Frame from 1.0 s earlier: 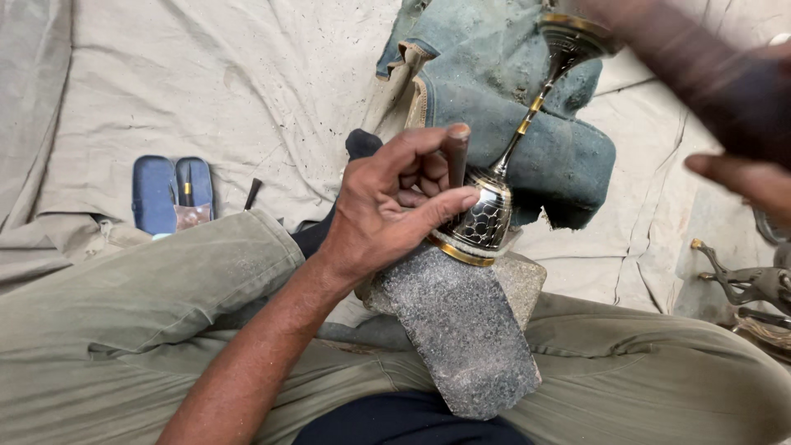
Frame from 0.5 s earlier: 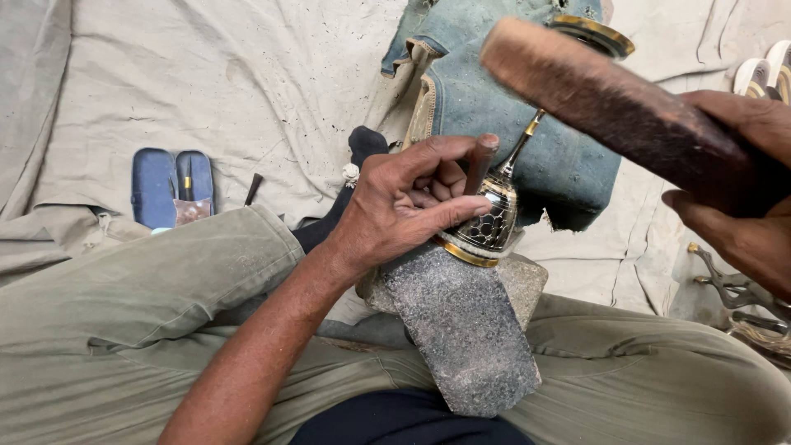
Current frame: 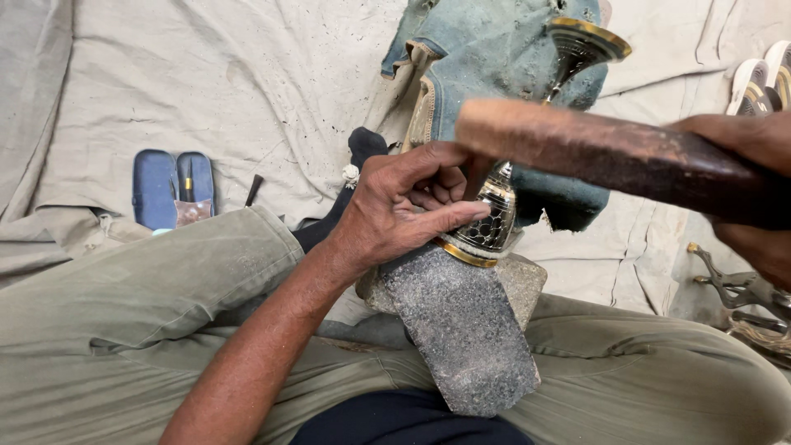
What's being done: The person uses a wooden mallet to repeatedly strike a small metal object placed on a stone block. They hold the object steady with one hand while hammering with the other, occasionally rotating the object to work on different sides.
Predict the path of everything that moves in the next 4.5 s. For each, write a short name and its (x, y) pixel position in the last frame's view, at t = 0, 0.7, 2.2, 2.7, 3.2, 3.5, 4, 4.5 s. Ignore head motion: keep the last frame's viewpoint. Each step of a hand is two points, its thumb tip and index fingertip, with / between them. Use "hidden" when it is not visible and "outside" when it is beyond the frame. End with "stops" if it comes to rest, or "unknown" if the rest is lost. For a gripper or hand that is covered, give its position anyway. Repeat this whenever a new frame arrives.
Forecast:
wooden mallet stick: (630, 158) (775, 91) outside outside outside (767, 391) (609, 337) (538, 302)
small rusty metal chisel: (477, 176) (473, 173) (450, 218) (440, 218) (434, 295) (423, 300) (432, 301) (436, 187)
engraved black and gold goblet: (506, 171) (508, 171) (493, 176) (488, 183) (499, 204) (491, 203) (499, 197) (503, 176)
left hand: (479, 215)/(487, 154) (479, 215)/(475, 156) (495, 282)/(448, 181) (480, 287)/(456, 198) (481, 300)/(468, 263) (473, 303)/(460, 268) (478, 296)/(465, 274) (427, 208)/(448, 182)
right hand: (673, 182)/(679, 140) (688, 185)/(711, 186) (766, 165)/outside outside unknown

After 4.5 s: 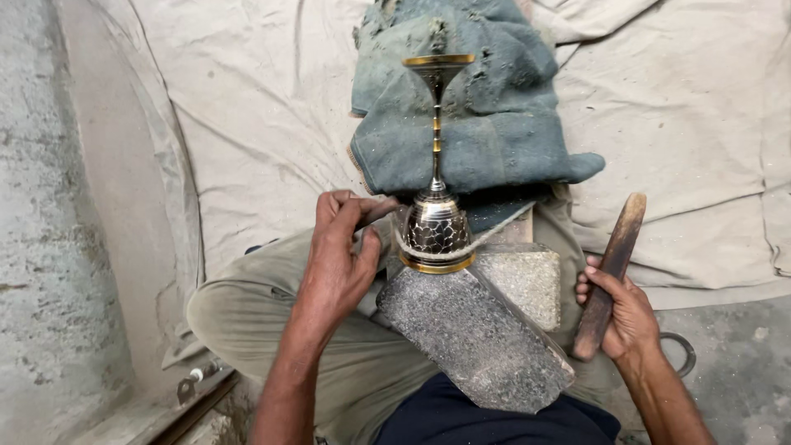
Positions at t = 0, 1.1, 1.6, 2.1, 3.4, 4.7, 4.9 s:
wooden mallet stick: (611, 274) (721, 78) (553, 100) (583, 119) (484, 130) (679, 81) (741, 48)
small rusty metal chisel: (378, 210) (405, 190) (418, 193) (419, 192) (434, 192) (441, 179) (447, 178)
engraved black and gold goblet: (438, 177) (434, 177) (433, 157) (433, 157) (434, 165) (437, 149) (441, 146)
left hand: (379, 230)/(387, 203) (434, 216)/(404, 170) (438, 218)/(407, 174) (439, 218)/(408, 173) (445, 222)/(420, 170) (451, 216)/(434, 156) (454, 217)/(439, 157)
right hand: (592, 269)/(590, 257) (669, 202)/(673, 175) (672, 129)/(644, 91) (714, 126)/(684, 95) (579, 159)/(564, 120) (736, 154)/(732, 136) (734, 160)/(729, 144)

